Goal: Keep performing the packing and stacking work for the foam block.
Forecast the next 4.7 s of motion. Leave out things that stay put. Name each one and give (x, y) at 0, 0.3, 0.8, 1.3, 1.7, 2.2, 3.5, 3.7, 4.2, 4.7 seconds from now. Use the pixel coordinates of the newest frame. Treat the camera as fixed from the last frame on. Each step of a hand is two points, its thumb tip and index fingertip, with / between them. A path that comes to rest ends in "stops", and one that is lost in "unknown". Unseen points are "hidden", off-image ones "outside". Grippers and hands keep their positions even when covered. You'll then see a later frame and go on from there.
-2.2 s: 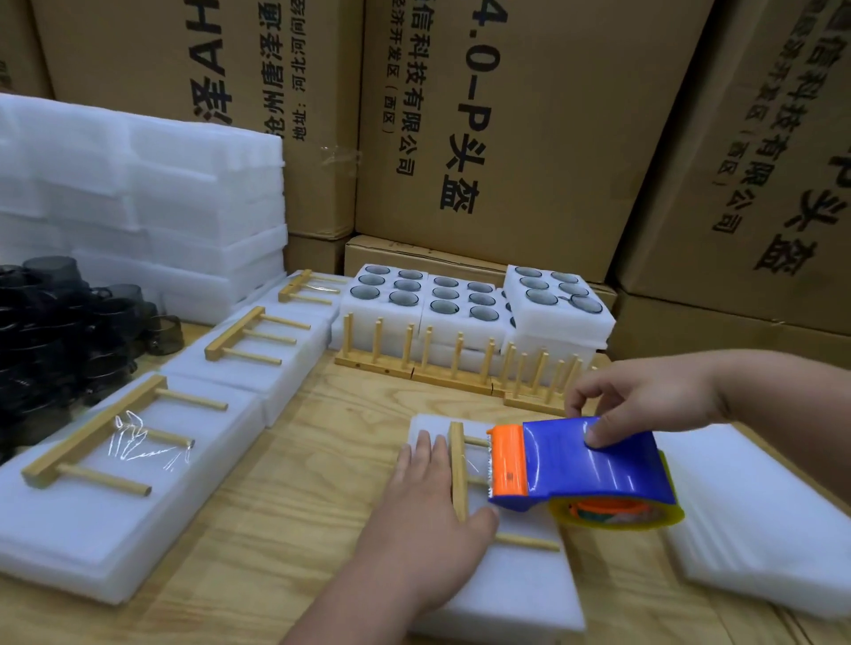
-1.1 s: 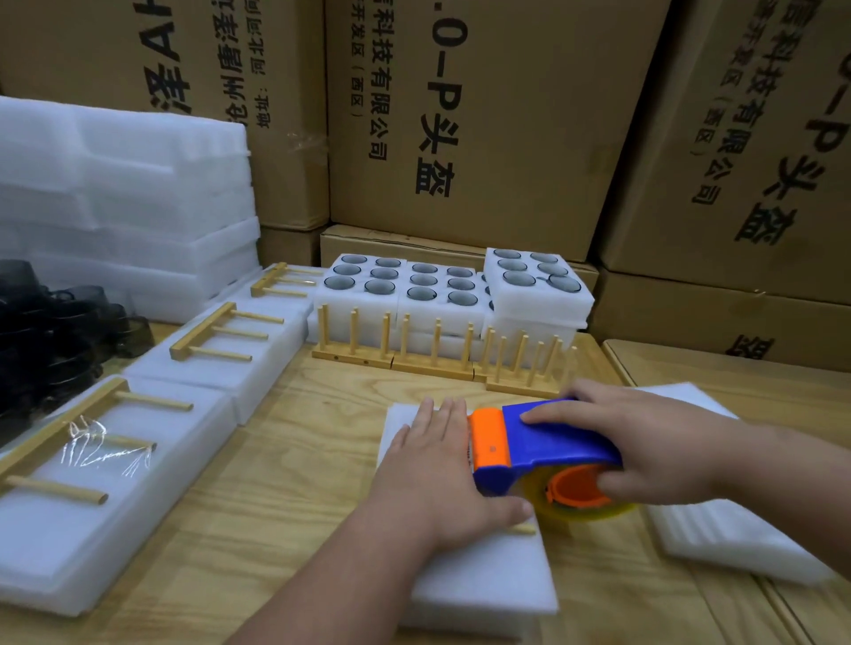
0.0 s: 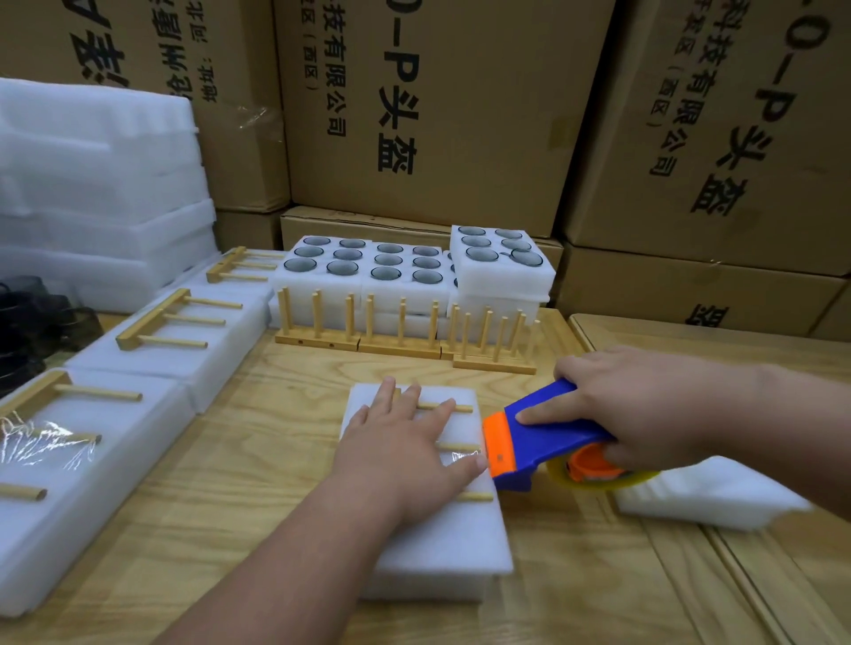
blue and orange tape dispenser: (569, 436) (577, 455) (579, 454) (593, 434) (603, 415) (579, 405) (565, 422) (567, 423) (549, 422) (565, 433)
left hand: (482, 452)/(453, 387) (540, 485)/(517, 398) (544, 479)/(514, 408) (544, 475)/(515, 401) (537, 476)/(520, 388) (514, 454)/(499, 405) (502, 467)/(488, 390) (512, 470)/(495, 388) (495, 400)/(475, 345) (478, 399)/(477, 350)
right hand: (570, 438)/(504, 394) (586, 467)/(523, 401) (613, 460)/(601, 473) (561, 419)/(579, 437) (532, 417)/(580, 423) (505, 430)/(548, 429) (499, 450)/(543, 447) (502, 454)/(546, 455) (496, 454)/(528, 451) (506, 446)/(552, 457)

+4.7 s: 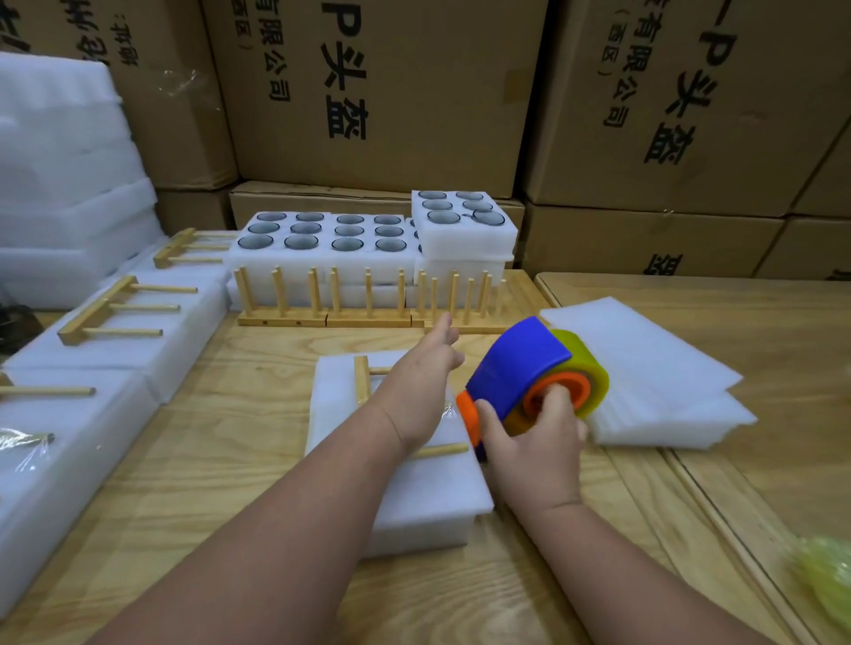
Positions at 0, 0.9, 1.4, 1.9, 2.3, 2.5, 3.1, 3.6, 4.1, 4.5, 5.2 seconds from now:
blue and orange tape dispenser: (535, 380) (577, 373) (563, 394) (525, 374) (536, 410) (528, 399) (535, 406) stops
white foam block with taped wooden rack: (399, 447) (399, 447) (399, 447) (399, 447) (399, 447) (399, 447) (399, 447) (389, 447) (383, 450) (369, 438) (141, 289)
left hand: (449, 357)/(445, 311) (477, 379)/(490, 331) (524, 404)/(526, 383) (520, 374)/(514, 381) (483, 362)/(484, 422) (485, 375)/(479, 427) (374, 290)/(403, 287) (333, 402)/(320, 388) (324, 408)/(325, 406) (306, 420)/(333, 438) (97, 309)/(103, 318)
right hand: (480, 400)/(524, 405) (576, 320)/(557, 328) (615, 326)/(543, 359) (497, 401)/(498, 384) (507, 410)/(564, 423) (501, 395)/(551, 414) (480, 346)/(468, 345) (463, 383)/(406, 375) (460, 392)/(409, 398) (468, 403)/(403, 404) (380, 420)/(398, 386)

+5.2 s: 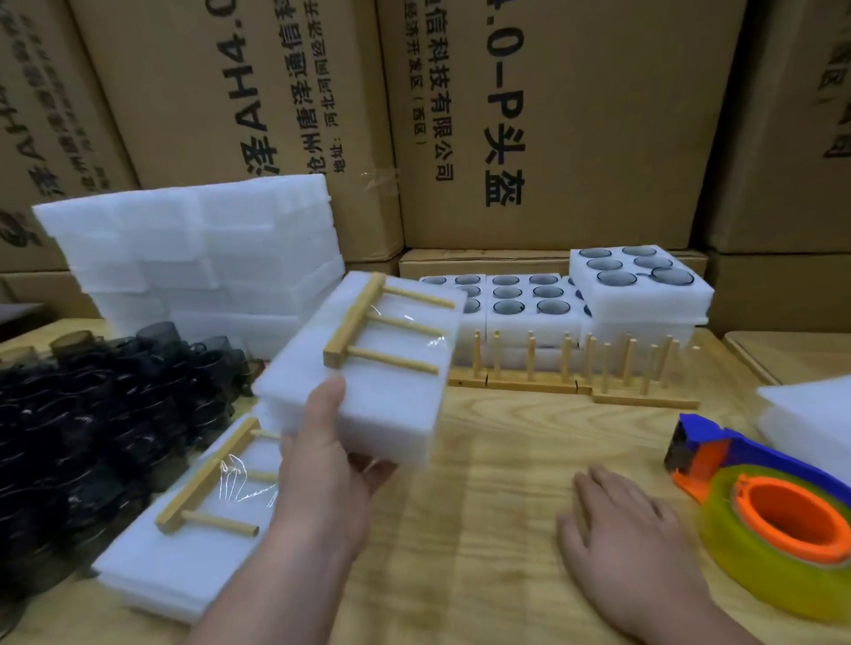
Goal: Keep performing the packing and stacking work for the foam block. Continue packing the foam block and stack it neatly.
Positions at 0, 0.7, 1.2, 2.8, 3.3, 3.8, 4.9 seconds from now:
white foam block with taped wooden rack: (366, 362) (354, 291) (368, 292) stops
white foam block holding six glass cups: (638, 283) (638, 283) (638, 283) (637, 280) (636, 282) (650, 216) (551, 522)
left hand: (339, 380)/(333, 383) (347, 274)/(338, 291) (360, 275)/(350, 300) (670, 316)/(663, 255) (645, 308)/(661, 291) (673, 242)/(665, 202) (585, 628)/(613, 637)
right hand: (562, 504)/(574, 464) (535, 492)/(554, 441) (547, 566)/(572, 538) unknown

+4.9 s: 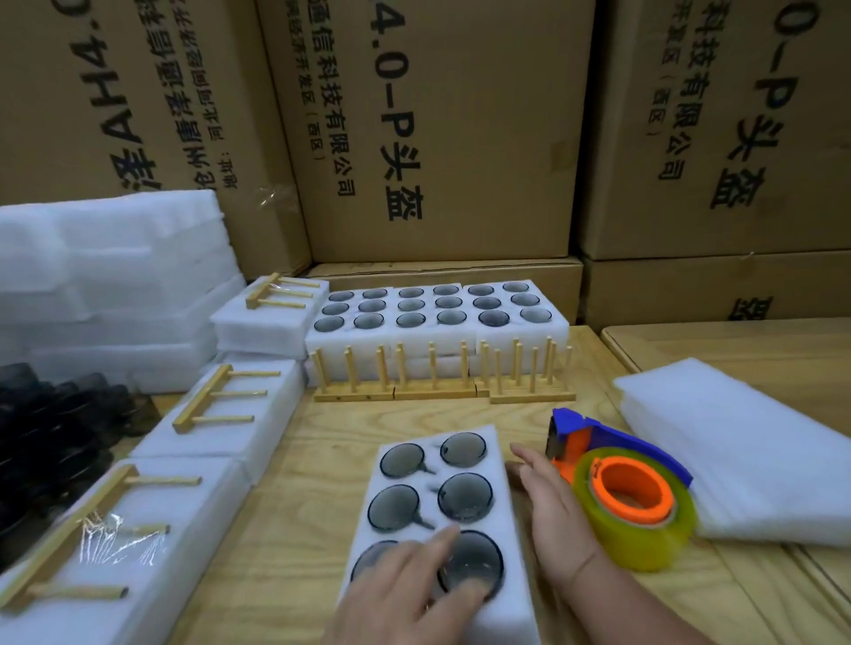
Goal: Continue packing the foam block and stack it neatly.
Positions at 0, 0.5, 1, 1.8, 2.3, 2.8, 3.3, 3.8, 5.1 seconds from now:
white foam block holding six glass cups: (436, 532) (446, 562) (452, 568) (454, 567) (455, 578) stops
thin white foam sheet: (745, 432) (745, 432) (745, 432) (745, 432) (745, 432) (737, 433) (735, 367) (499, 372) (554, 477)
left hand: (457, 630)/(485, 632) (378, 492)/(397, 471) (378, 509)/(400, 480) (418, 481)/(396, 440) (370, 497)/(351, 483) (360, 496)/(353, 484) (360, 500)/(359, 485) (372, 508)/(364, 485) (375, 498)/(345, 502)
right hand: (515, 469)/(501, 450) (504, 507)/(478, 467) (420, 497)/(450, 429) (481, 520)/(469, 477) (713, 400)/(760, 377) (765, 425)/(820, 412) (792, 307)/(799, 293) (548, 404)/(519, 383) (542, 492)/(514, 480)

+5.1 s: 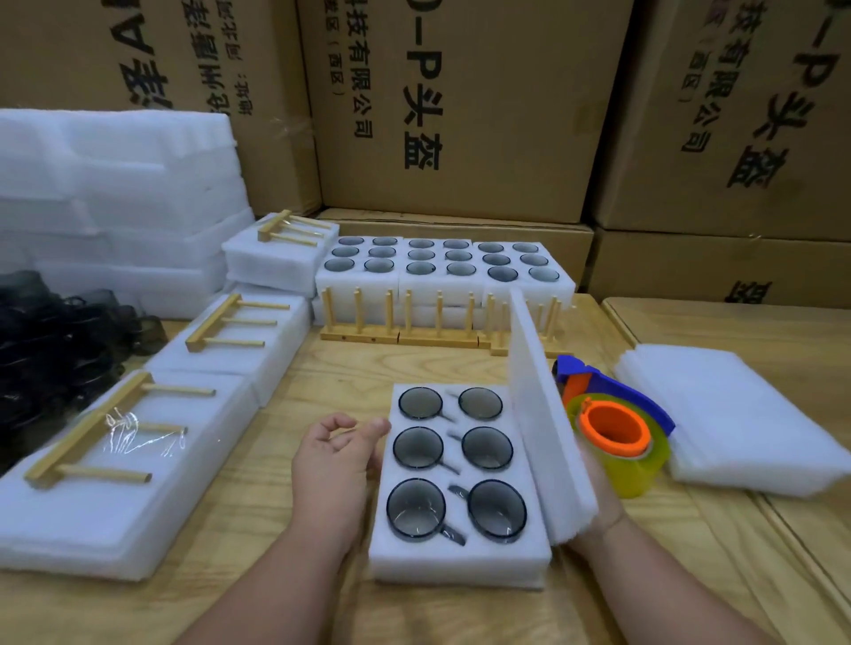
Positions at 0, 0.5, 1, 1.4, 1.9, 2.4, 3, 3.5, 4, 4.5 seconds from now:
thin white foam sheet: (548, 419) (486, 442) (469, 463) (454, 475) stops
wooden three-peg rack: (529, 335) (529, 335) (529, 335) (529, 335) (529, 335) (522, 333) (479, 336) (431, 426) (438, 433) (431, 442)
left hand: (382, 421)/(352, 422) (377, 416)/(383, 420) (390, 424)/(403, 392) (393, 444)/(399, 401) (370, 416)/(393, 410) (368, 420)/(390, 412) (371, 428)/(393, 418) stops
right hand: (537, 430)/(511, 419) (507, 431)/(505, 416) (502, 448)/(499, 428) (486, 454)/(482, 427) (552, 311)/(542, 315) (550, 313)/(535, 315) (512, 302)/(519, 309) (491, 409)/(488, 413) (452, 437)/(449, 419) (453, 426)/(449, 422)

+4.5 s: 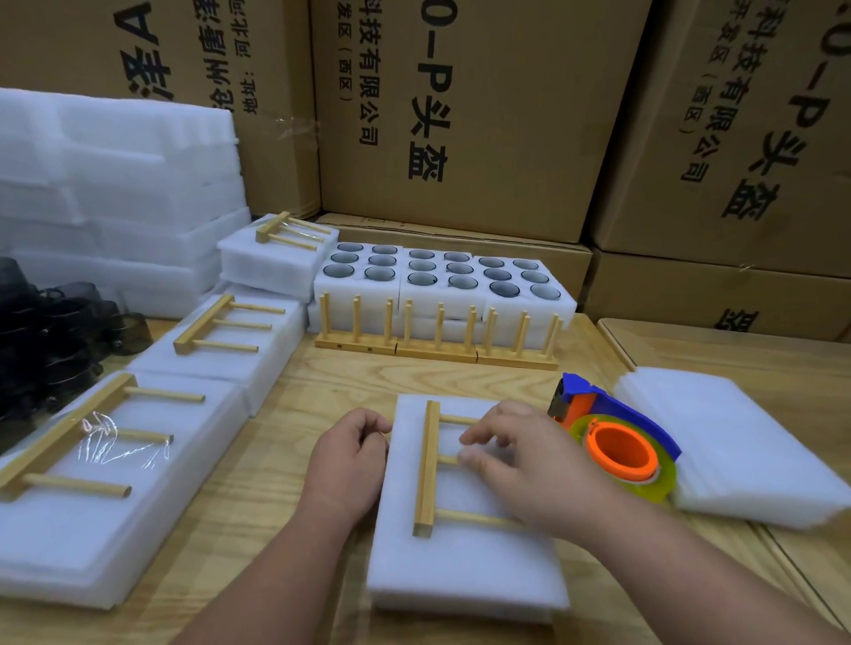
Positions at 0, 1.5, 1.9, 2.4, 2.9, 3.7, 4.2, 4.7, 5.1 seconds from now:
blue and orange tape dispenser: (617, 440) (617, 440) (611, 451) (612, 443) (599, 355) (615, 418) (617, 428) (608, 424) (607, 448)
wooden three-peg rack: (455, 465) (471, 476) (484, 471) stops
left hand: (372, 442)/(390, 435) (405, 449)/(414, 413) (496, 537)/(512, 469) (508, 486)/(507, 416) (641, 387)/(557, 332) (583, 427)/(570, 349) (647, 397)/(600, 344) (583, 379)/(574, 357) (559, 369)/(559, 360)
right hand: (461, 444)/(456, 440) (491, 453)/(490, 448) (582, 449)/(610, 438) (584, 493)/(616, 477) (530, 449)/(568, 399) (676, 317)/(567, 355) (725, 405)/(570, 373) (694, 427)/(564, 405) (661, 482)/(579, 443)

